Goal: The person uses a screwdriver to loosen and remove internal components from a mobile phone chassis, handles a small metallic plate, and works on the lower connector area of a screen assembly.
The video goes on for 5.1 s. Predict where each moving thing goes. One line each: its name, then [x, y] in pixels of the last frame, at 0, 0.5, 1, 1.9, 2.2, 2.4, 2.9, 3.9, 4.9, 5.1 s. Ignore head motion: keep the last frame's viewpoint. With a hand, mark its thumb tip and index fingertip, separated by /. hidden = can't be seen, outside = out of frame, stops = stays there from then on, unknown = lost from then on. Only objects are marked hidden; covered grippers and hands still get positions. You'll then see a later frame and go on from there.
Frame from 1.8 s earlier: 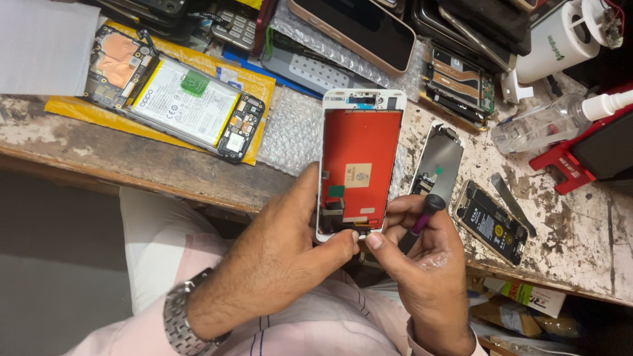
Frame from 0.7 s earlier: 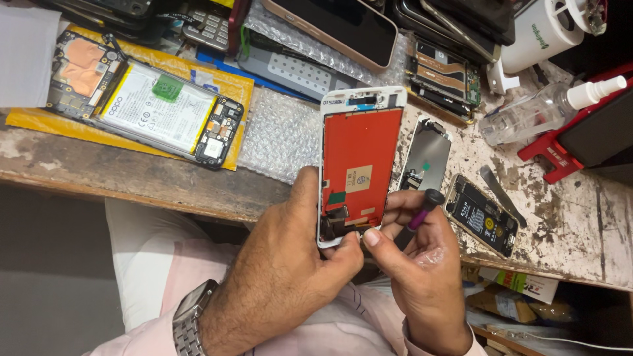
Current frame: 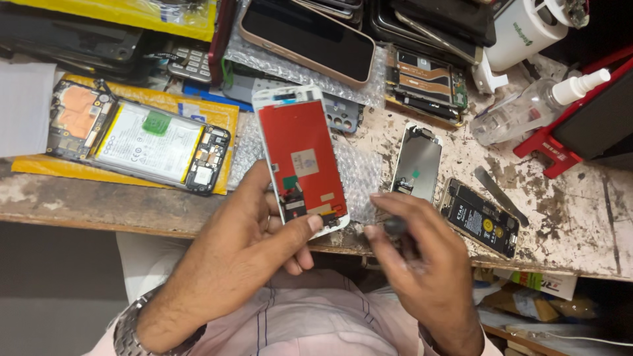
white-framed screen assembly with red backing: [301, 161] [334, 163] [324, 169] [330, 161] [336, 161] [338, 162] [343, 169] stops
purple screwdriver with black cap: [400, 232] [390, 250] [370, 271] [455, 251] [447, 247] [436, 242] [469, 225] [414, 252] [397, 232] [403, 227]
small metal plate: hidden hidden hidden hidden hidden hidden [424, 218] [366, 225] [360, 224] [363, 218]
small bubble wrap sheet: [305, 170] [319, 183] [314, 180] stops
left hand: [308, 227]/[300, 174] [342, 218]/[327, 181] [318, 216]/[282, 135] [314, 215]/[305, 168] [320, 215]/[311, 174] [328, 216]/[318, 183] [325, 226]/[330, 190] [345, 227]/[349, 208] [345, 228]/[345, 211] [341, 221]/[335, 209]
right hand: [370, 233]/[377, 200] [379, 253]/[374, 224] [380, 272]/[368, 227] [432, 240]/[435, 224] [437, 249]/[441, 233] [437, 249]/[447, 238] [439, 227]/[433, 219] [378, 237]/[379, 223] [380, 237]/[374, 228] [380, 231]/[380, 216]

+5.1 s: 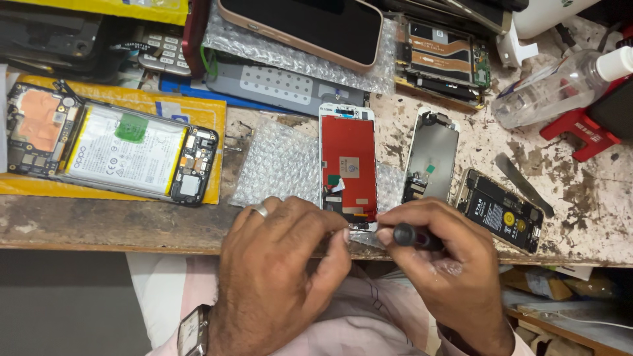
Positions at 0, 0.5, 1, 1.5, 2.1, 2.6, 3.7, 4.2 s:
purple screwdriver with black cap: [415, 237] [407, 259] [416, 250] [413, 257] [404, 246] [386, 257] [374, 190] [373, 189]
small metal plate: [370, 226] [361, 230] [366, 230] [367, 231] [363, 228] [352, 222] hidden hidden
left hand: [344, 240]/[337, 226] [340, 240]/[332, 232] [344, 244]/[346, 224] [339, 254]/[343, 229] [321, 257]/[337, 227] [314, 253]/[321, 223] [316, 255]/[323, 227] [314, 252]/[321, 229]
right hand: [389, 241]/[389, 224] [373, 241]/[382, 225] [378, 240]/[384, 227] [380, 248]/[386, 237] [380, 243]/[381, 229] [376, 238]/[366, 221] [368, 201]/[368, 181] [383, 193]/[383, 176]

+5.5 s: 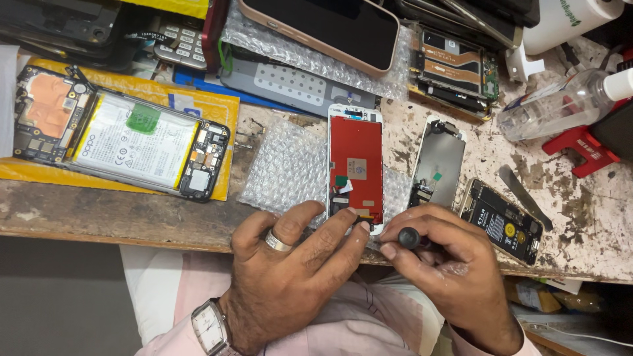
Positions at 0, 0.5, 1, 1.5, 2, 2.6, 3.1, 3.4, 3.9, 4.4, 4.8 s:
purple screwdriver with black cap: [414, 239] [398, 245] [397, 246] [394, 248] [402, 247] [389, 248] [392, 250] [435, 275] [424, 297] [445, 261] [440, 247]
small metal plate: [375, 237] [366, 228] [367, 227] [367, 228] [375, 226] [366, 226] [367, 230] [391, 241] [401, 246] [399, 242] [399, 237]
left hand: [352, 255]/[362, 230] [332, 251]/[340, 225] [331, 252]/[338, 227] [341, 257]/[350, 231] [343, 256]/[351, 228] [340, 253]/[349, 225] [338, 256]/[348, 222] [365, 254]/[368, 229] [396, 263]/[397, 243] [378, 263]/[392, 236] [368, 259]/[394, 231]
right hand: [388, 252]/[389, 240] [386, 241]/[381, 223] [396, 244]/[384, 221] [397, 247]/[383, 220] [382, 241]/[391, 218] [389, 246]/[380, 222] [389, 246]/[386, 227] [398, 245]/[410, 232] [396, 249]/[414, 244] [406, 250]/[413, 236] [412, 243]/[413, 237]

